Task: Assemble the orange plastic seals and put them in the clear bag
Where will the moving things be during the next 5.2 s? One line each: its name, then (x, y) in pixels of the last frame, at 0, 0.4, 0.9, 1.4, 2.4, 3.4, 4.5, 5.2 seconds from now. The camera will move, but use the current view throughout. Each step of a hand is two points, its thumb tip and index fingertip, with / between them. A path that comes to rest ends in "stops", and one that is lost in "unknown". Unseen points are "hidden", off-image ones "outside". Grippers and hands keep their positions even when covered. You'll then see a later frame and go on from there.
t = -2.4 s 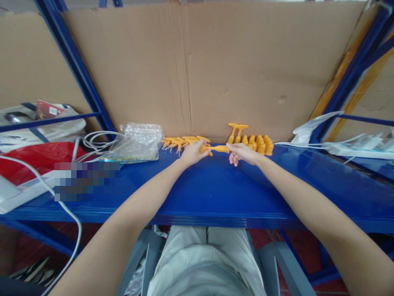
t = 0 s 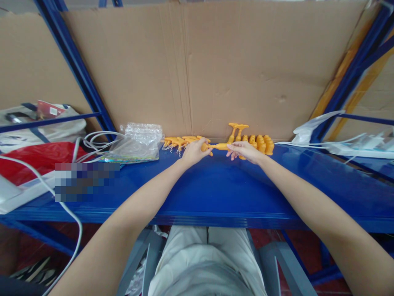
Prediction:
orange T-handle corkscrew: (207, 147) (210, 152) (227, 130) (231, 124) (225, 127) stops
orange plastic sleeve cap: (223, 146) (224, 153) (231, 148) (229, 140) (222, 140) stops
orange plastic sleeve cap: hidden hidden hidden (244, 154) (244, 154) (244, 154) (234, 155) (231, 153)
left hand: (210, 149)/(207, 144) (211, 154)/(211, 148) (212, 151)/(215, 137) (204, 156)/(208, 153) (204, 156)/(209, 154) (208, 154)/(212, 154) (208, 159)/(211, 158) (207, 156)/(205, 157)
right hand: (222, 145)/(226, 152) (218, 155)/(216, 154) (228, 140)/(222, 140) (229, 132)/(224, 131) (225, 136)/(219, 133) (237, 147)/(236, 145) (230, 157)/(227, 145) (236, 153)/(231, 152)

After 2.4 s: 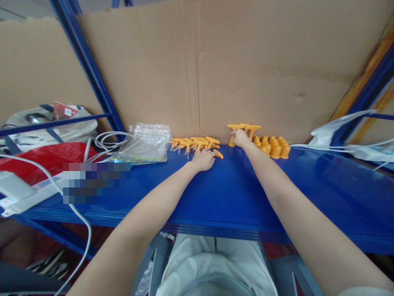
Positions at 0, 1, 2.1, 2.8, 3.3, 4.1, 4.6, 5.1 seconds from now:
orange T-handle corkscrew: (215, 153) (217, 156) (218, 160) (215, 159) (214, 158) (216, 153) stops
orange plastic sleeve cap: (255, 156) (255, 156) (245, 158) (242, 156) (242, 153) (235, 153) stops
left hand: (213, 158)/(218, 155) (218, 156)/(221, 156) (217, 161)/(220, 160) (216, 158)/(214, 159) (215, 157)/(213, 157) (218, 155)/(218, 151) stops
right hand: (234, 137)/(228, 133) (248, 149)/(247, 146) (241, 159)/(237, 147) (247, 156)/(242, 154) (244, 156)/(240, 152) (236, 155)/(230, 150) (234, 156)/(228, 150) (237, 156)/(232, 147)

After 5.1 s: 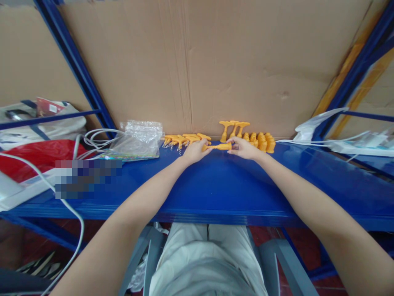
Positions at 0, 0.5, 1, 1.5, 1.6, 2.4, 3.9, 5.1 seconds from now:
orange T-handle corkscrew: (206, 147) (206, 147) (205, 147) (206, 146) (206, 146) (206, 146) (209, 148) (218, 124)
orange plastic sleeve cap: (225, 146) (225, 147) (223, 148) (225, 146) (225, 146) (224, 146) (227, 150) (217, 137)
left hand: (210, 148)/(208, 146) (210, 149)/(208, 145) (211, 149)/(208, 145) (211, 148)/(208, 144) (211, 148)/(208, 144) (211, 147)/(208, 144) (214, 149)/(211, 145) (201, 151)/(204, 148)
right hand: (227, 152)/(223, 143) (226, 138)/(227, 154) (223, 149)/(227, 152) (226, 137)/(228, 151) (225, 140)/(226, 151) (224, 144)/(226, 149) (221, 152)/(218, 149) (214, 132)/(216, 135)

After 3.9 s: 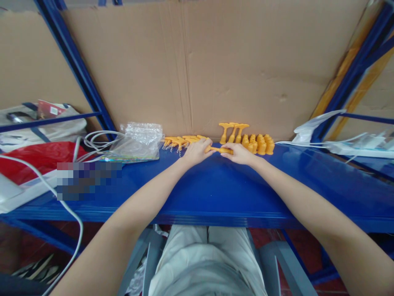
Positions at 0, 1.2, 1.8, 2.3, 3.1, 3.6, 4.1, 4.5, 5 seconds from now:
orange T-handle corkscrew: (209, 150) (217, 126) stops
orange plastic sleeve cap: (227, 151) (216, 139) stops
orange plastic sleeve cap: hidden hidden hidden hidden (246, 152) (235, 153) (233, 151) (230, 153) (231, 153)
left hand: (214, 150)/(211, 146) (201, 153)/(204, 150) (202, 154)/(205, 152) (201, 154)/(203, 151) (206, 153)/(208, 156) (202, 155)/(213, 150) (203, 153)/(204, 152) stops
right hand: (220, 154)/(218, 151) (214, 134)/(215, 137) (214, 134)/(218, 133) unknown

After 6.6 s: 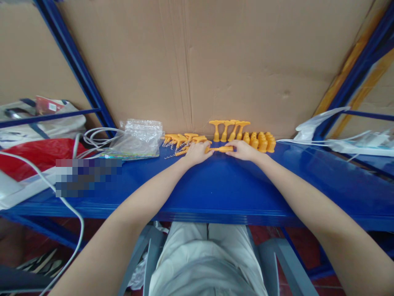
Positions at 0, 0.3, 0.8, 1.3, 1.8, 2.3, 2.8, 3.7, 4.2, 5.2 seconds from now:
orange T-handle corkscrew: (208, 150) (207, 148) (207, 147) (207, 147) (205, 145) (204, 146) (205, 145) (208, 145) (209, 146) (217, 142)
left hand: (212, 150)/(210, 146) (212, 149)/(210, 145) (212, 148)/(209, 145) (211, 147)/(209, 145) (210, 145)/(207, 145) (212, 145)/(207, 146) (211, 145)/(207, 143) (215, 145)/(210, 144) (216, 145)/(211, 144) (210, 144)/(215, 138)
right hand: (227, 153)/(222, 148) (229, 151)/(226, 145) (226, 146)/(227, 145) (225, 145)/(229, 152) (224, 148)/(227, 143) (224, 148)/(227, 142) (224, 147)/(228, 147) (221, 150)/(219, 148) (221, 151)/(223, 152) (223, 147)/(224, 150)

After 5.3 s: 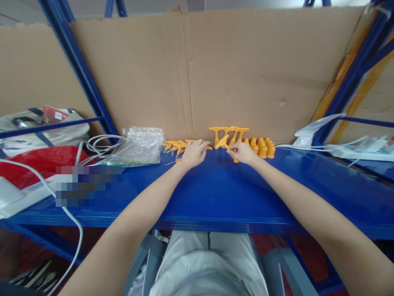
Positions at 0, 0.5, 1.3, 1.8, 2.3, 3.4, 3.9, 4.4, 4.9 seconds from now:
orange T-handle corkscrew: (222, 143) (225, 132) (209, 132) (209, 130) (211, 130) (207, 130) stops
orange plastic sleeve cap: (235, 157) (225, 148) (210, 145) stops
orange T-handle corkscrew: hidden (203, 147) (204, 149) (204, 151) (204, 151) (205, 151) (206, 151) (208, 158) (208, 159)
left hand: (205, 149)/(210, 144) (200, 156)/(204, 151) (197, 158)/(198, 155) (198, 158)/(198, 156) (198, 159)/(198, 157) (200, 158)/(200, 155) (204, 155)/(204, 150) (210, 160)/(211, 161) (203, 161)/(212, 155)
right hand: (225, 150)/(228, 156) (225, 141)/(227, 146) (208, 139)/(208, 140) (207, 137)/(209, 137) (209, 137)/(211, 137) (209, 139)/(212, 139) (244, 141)/(244, 142) (248, 151)/(246, 143) (248, 150)/(246, 146)

